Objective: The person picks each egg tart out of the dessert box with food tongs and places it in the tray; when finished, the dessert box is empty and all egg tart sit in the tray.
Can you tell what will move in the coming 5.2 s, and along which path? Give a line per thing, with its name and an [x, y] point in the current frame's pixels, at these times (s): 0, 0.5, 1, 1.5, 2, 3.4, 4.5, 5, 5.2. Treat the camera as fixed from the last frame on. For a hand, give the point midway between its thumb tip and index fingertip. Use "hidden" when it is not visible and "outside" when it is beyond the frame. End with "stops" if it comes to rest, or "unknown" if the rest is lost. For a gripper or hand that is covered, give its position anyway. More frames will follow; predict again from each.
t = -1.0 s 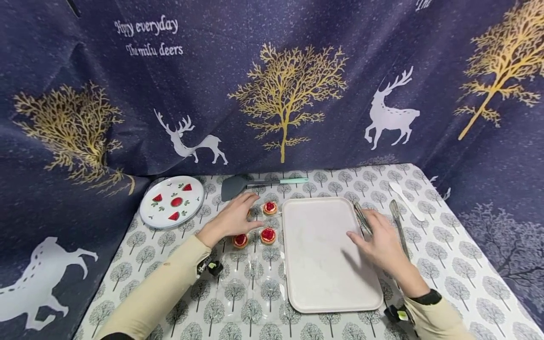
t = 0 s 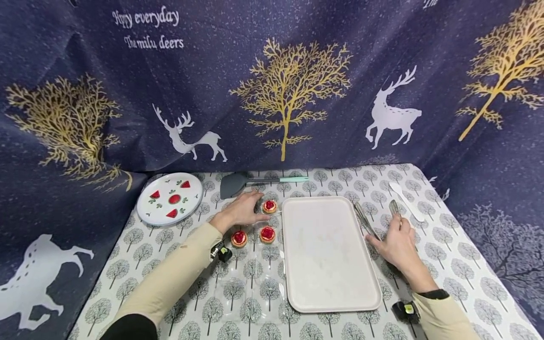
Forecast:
metal food tongs: [390, 242] [390, 241] [392, 231] [378, 219] [356, 212] [320, 206] [303, 204] stops
right hand: [384, 227] [386, 231] [388, 225] [372, 215] [347, 208] [308, 205] [291, 204] stops

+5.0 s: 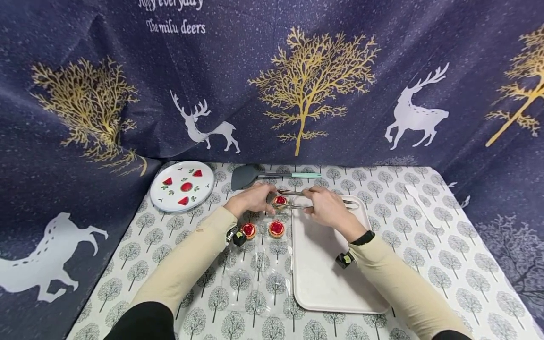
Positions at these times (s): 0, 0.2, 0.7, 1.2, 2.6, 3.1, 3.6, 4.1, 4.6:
metal food tongs: [315, 201] [314, 201] [311, 201] [311, 201] [319, 200] [328, 200] [337, 201] [345, 205] [348, 209]
egg tart with red topping: [280, 202] [280, 202] [280, 202] [281, 201] [287, 196] [295, 195] [304, 196] [310, 199] [313, 202]
right hand: [302, 202] [301, 201] [299, 205] [300, 204] [305, 200] [315, 199] [324, 200] [330, 204] [333, 207]

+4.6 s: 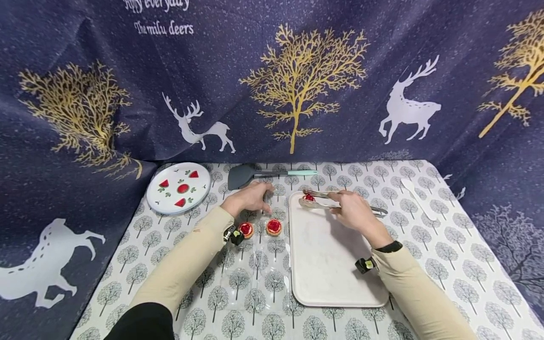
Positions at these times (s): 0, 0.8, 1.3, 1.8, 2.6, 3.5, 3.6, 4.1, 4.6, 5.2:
metal food tongs: [343, 205] [344, 208] [345, 210] [341, 211] [323, 216] [312, 218] [311, 218] stops
left hand: [273, 201] [273, 201] [273, 200] [271, 197] [271, 215] [272, 224] stops
right hand: [329, 203] [331, 208] [331, 209] [326, 210] [309, 218] [299, 223] [298, 223] [296, 225] stops

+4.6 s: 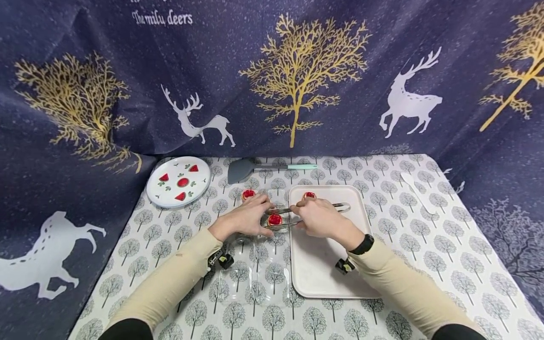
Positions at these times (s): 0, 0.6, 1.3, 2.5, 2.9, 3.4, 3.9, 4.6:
metal food tongs: [308, 212] [308, 212] [315, 211] [339, 209] [346, 213] [352, 217] [356, 219] [355, 221]
egg tart with red topping: [275, 220] [275, 219] [280, 216] [301, 207] [307, 211] [314, 213] [318, 215] [318, 217]
right hand: [293, 221] [294, 219] [305, 214] [323, 210] [330, 213] [337, 215] [340, 219] [341, 220]

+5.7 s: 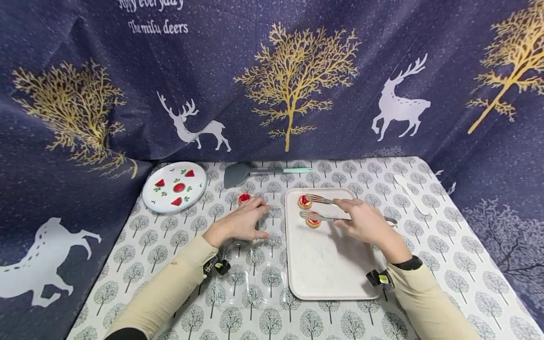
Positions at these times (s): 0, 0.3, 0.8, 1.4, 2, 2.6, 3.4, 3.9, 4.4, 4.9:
metal food tongs: [348, 213] [344, 211] [334, 206] [316, 203] [293, 209] [281, 214] [274, 216] stops
left hand: [269, 222] [267, 222] [262, 219] [249, 219] [242, 222] [241, 225] stops
right hand: [334, 212] [330, 209] [320, 204] [304, 203] [280, 210] [267, 218] [262, 222] [261, 226] stops

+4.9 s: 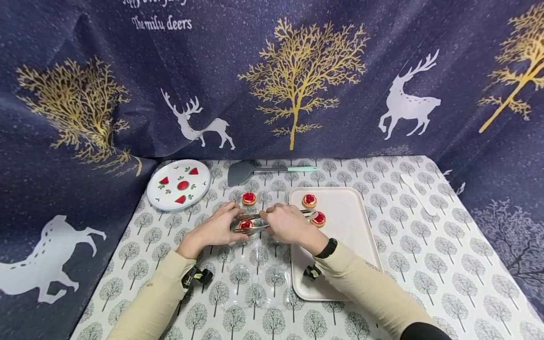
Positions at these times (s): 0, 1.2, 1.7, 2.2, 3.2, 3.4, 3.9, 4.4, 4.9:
metal food tongs: [276, 219] [277, 218] [277, 217] [275, 217] [285, 213] [289, 212] [304, 208] [321, 203] [338, 204]
egg tart with red topping: [245, 226] [247, 223] [247, 225] [247, 225] [252, 218] [256, 216] [270, 207] [287, 200] [303, 195]
right hand: [264, 227] [264, 224] [265, 225] [267, 224] [270, 220] [273, 217] [289, 208] [306, 203] [321, 200]

